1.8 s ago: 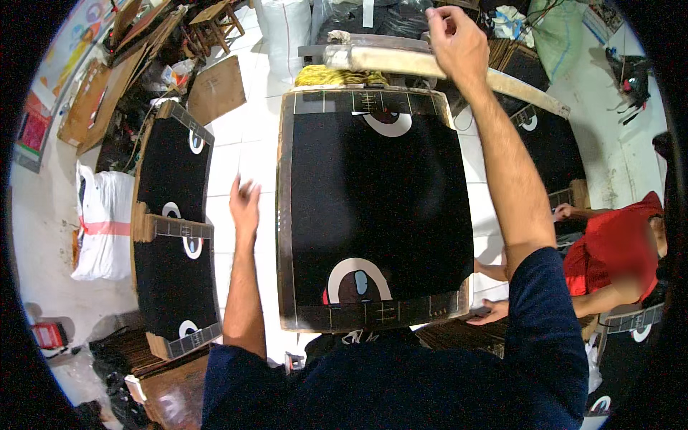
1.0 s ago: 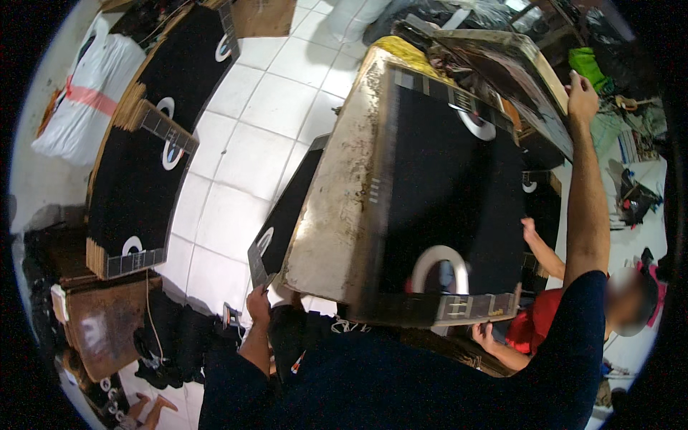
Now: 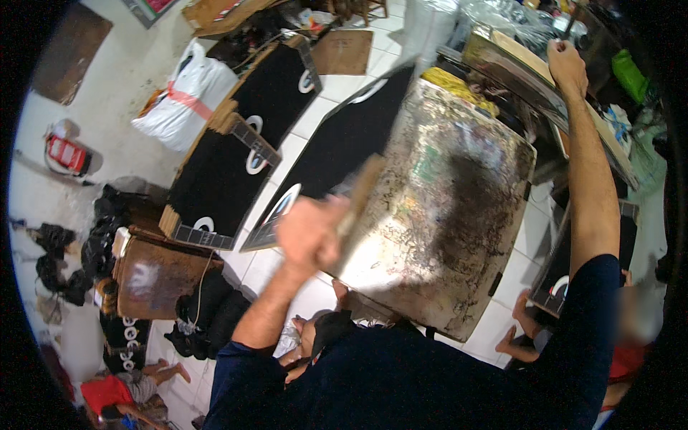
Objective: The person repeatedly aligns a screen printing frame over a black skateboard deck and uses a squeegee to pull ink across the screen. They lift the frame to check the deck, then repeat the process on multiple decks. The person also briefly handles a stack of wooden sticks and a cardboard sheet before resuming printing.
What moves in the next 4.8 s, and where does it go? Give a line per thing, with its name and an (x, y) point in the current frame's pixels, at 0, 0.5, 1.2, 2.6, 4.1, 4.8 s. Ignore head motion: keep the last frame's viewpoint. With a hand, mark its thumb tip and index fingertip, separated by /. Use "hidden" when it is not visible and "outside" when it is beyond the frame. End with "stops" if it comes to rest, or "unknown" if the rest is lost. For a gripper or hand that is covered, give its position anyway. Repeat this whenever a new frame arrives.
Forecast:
wooden screen printing frame: (543, 97) (542, 98) (541, 94) hidden (486, 169) (486, 171)
board with black eye-print fabric: (333, 156) (405, 184) (447, 216) (430, 214) stops
left hand: (336, 216)/(343, 209) (420, 285)/(420, 248) (316, 218)/(317, 232) (325, 236)/(306, 218) (418, 215)/(406, 172) (419, 214)/(406, 172)
right hand: (550, 42)/(558, 44) (550, 43)/(563, 42) (561, 50)/(570, 52) (557, 10)/(573, 23) (492, 124)/(495, 111) (490, 136)/(494, 124)

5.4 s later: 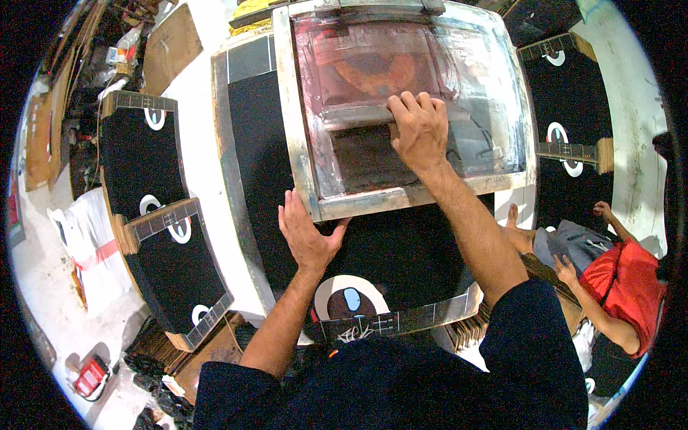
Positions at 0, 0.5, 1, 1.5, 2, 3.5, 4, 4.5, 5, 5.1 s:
wooden screen printing frame: (406, 107) (415, 113) (402, 101) (404, 97) (424, 105) outside (470, 120) (446, 101) (448, 99) (440, 100)
squeegee: (387, 112) (391, 86) (370, 23) (383, 64) (368, 5) stops
metal swing support arm: hidden hidden hidden hidden hidden hidden hidden (444, 229) (520, 201) (527, 207)
left hand: (346, 219)/(295, 192) (341, 215)/(287, 188) (341, 218)/(287, 190) (341, 217)/(288, 188) (339, 215)/(288, 181) (257, 242)/(246, 223) (254, 181)/(279, 164) (276, 201)/(294, 196) (273, 199)/(295, 200) (274, 199)/(290, 196)
right hand: (398, 123)/(393, 104) (396, 93)/(391, 74) (376, 40)/(374, 18) (390, 72)/(385, 49) (393, 65)/(398, 42) unknown

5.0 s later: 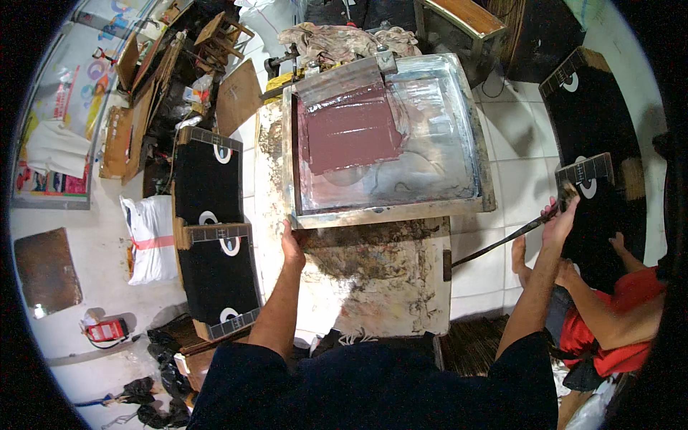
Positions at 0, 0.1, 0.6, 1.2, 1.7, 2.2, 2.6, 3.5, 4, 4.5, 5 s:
wooden screen printing frame: (387, 142) (383, 143) (377, 144) (364, 131) stops
stack of boards with black fabric: (218, 282) (218, 282) (218, 282) (218, 282) (218, 282) (216, 285) (210, 285) (260, 283) (262, 285) (279, 310) (281, 331)
metal swing support arm: (507, 236) (508, 241) (421, 240) (421, 229) hidden hidden hidden hidden hidden hidden hidden
left hand: (282, 218)/(300, 223) (283, 218)/(299, 220) (282, 223)/(296, 224) (287, 306)/(282, 293) (241, 334)/(243, 335) (233, 328)/(238, 329) (235, 321)/(241, 323) (251, 351)/(262, 353) (259, 347)/(267, 349) (246, 354)/(249, 354) (214, 326)/(215, 327)
right hand: (569, 199)/(557, 197) (565, 197)/(559, 194) (389, 227)/(392, 231) (382, 227)/(388, 225) (221, 232)/(229, 222) (199, 232)/(202, 222) (193, 230)/(197, 224) (236, 211)/(249, 207) (245, 205)/(252, 200) (307, 246)/(314, 247) (352, 334)/(361, 336)

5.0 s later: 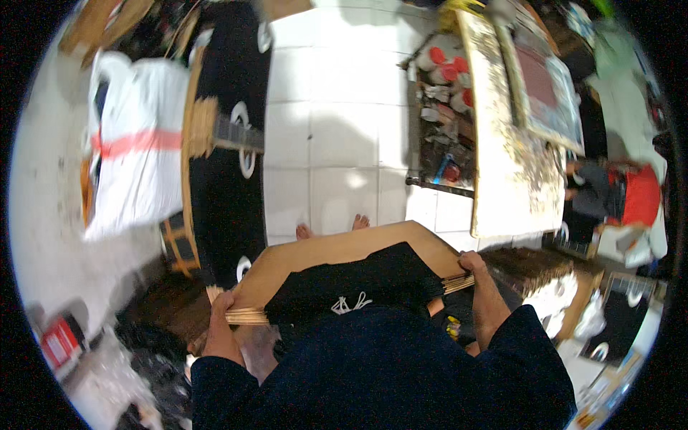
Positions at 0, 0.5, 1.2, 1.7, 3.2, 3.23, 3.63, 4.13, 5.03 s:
wooden screen printing frame: (543, 86) (543, 86) (543, 86) (543, 86) (543, 86) (543, 86) (540, 96) (530, 95) (508, 98)
stack of boards with black fabric: (349, 277) (346, 215) (365, 163) (386, 159) hidden hidden hidden hidden hidden
left hand: (230, 294)/(228, 295) (245, 131)/(237, 134) (359, 58)/(356, 57) (393, 47)/(377, 54) (470, 159)/(463, 152) (476, 161)/(470, 153) (492, 121)/(489, 127) (490, 117)/(471, 119) (486, 145)/(471, 140)
right hand: (456, 257)/(460, 259) (428, 283)/(426, 286) (386, 272)/(387, 275) (402, 272)/(402, 275) (556, 203)/(563, 200) (561, 193)/(567, 189) (533, 154)/(538, 148) (555, 167)/(556, 164) (488, 155)/(489, 149)

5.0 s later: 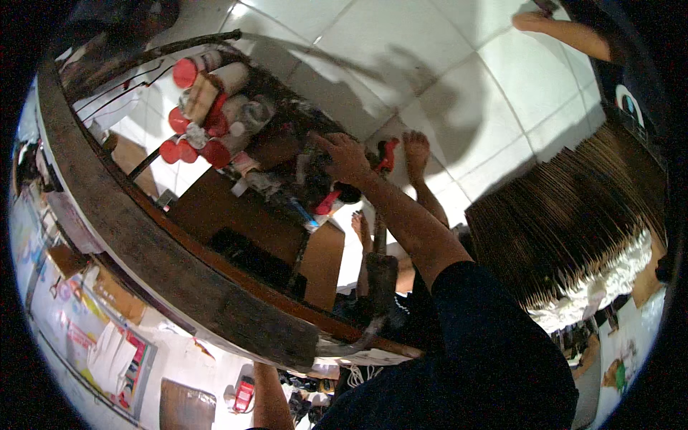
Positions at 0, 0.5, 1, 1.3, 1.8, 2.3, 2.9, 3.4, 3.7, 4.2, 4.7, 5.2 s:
wooden screen printing frame: (129, 242) (129, 242) (129, 242) (129, 242) (129, 242) (129, 242) (129, 242) (129, 242) (129, 242) (137, 245) (133, 224) hidden
small clear bottle with purple cap: (318, 159) (367, 99) hidden (89, 403) (85, 393) (505, 64) (316, 165) hidden hidden hidden hidden hidden
metal swing support arm: (355, 344) (355, 344) (355, 344) (355, 344) (355, 344) (355, 344) (355, 344) (355, 344) (355, 344) (324, 352) (390, 372) hidden
left hand: (226, 329)/(220, 333) (241, 317)/(234, 322) (249, 307)/(240, 313) (252, 303)/(242, 308) (252, 305)/(240, 310) (239, 314)/(236, 314) (222, 321)/(215, 323) (231, 326)/(224, 326) (242, 310)/(236, 311) (202, 310)/(205, 284) (187, 323)/(186, 303) (180, 328)/(174, 315)
right hand: (324, 162)/(320, 143) (361, 108)/(354, 87) (107, 425)/(84, 385) (93, 399)/(85, 376) (93, 392)/(87, 375) (446, 79)/(484, 47) (320, 196)/(302, 179) (321, 165)/(320, 152) (433, 117)/(440, 96) (292, 298)/(278, 285) (209, 334)/(183, 321) unknown

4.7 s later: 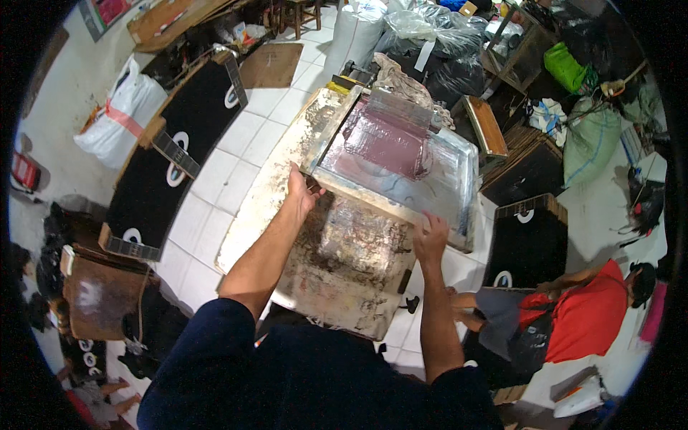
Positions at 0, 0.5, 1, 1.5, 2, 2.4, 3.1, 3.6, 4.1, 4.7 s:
wooden screen printing frame: (396, 163) (454, 111) (505, 98) (497, 100) (459, 75) (441, 79) (451, 82) (465, 94) (466, 101) (470, 103)
board with black eye-print fabric: hidden hidden (261, 218) (257, 214) (224, 142) (280, 194) (314, 204) (342, 211) (326, 226) (334, 219)
left hand: (294, 160)/(313, 166) (271, 142)/(270, 135) (241, 278)/(241, 274) (207, 276)/(209, 275) (213, 126)/(209, 128) (339, 286)/(351, 261) (216, 227)/(202, 230) (222, 220)/(229, 233) (226, 240)/(215, 238) (235, 238)/(220, 234)
right hand: (421, 223)/(425, 213) (474, 81)/(475, 77) (531, 56)/(532, 55) (529, 59)/(527, 57) (493, 38)/(499, 39) (473, 38)/(476, 32) (476, 50)/(478, 49) (485, 49)/(487, 52) (482, 53)/(484, 55) (489, 36)/(491, 40)

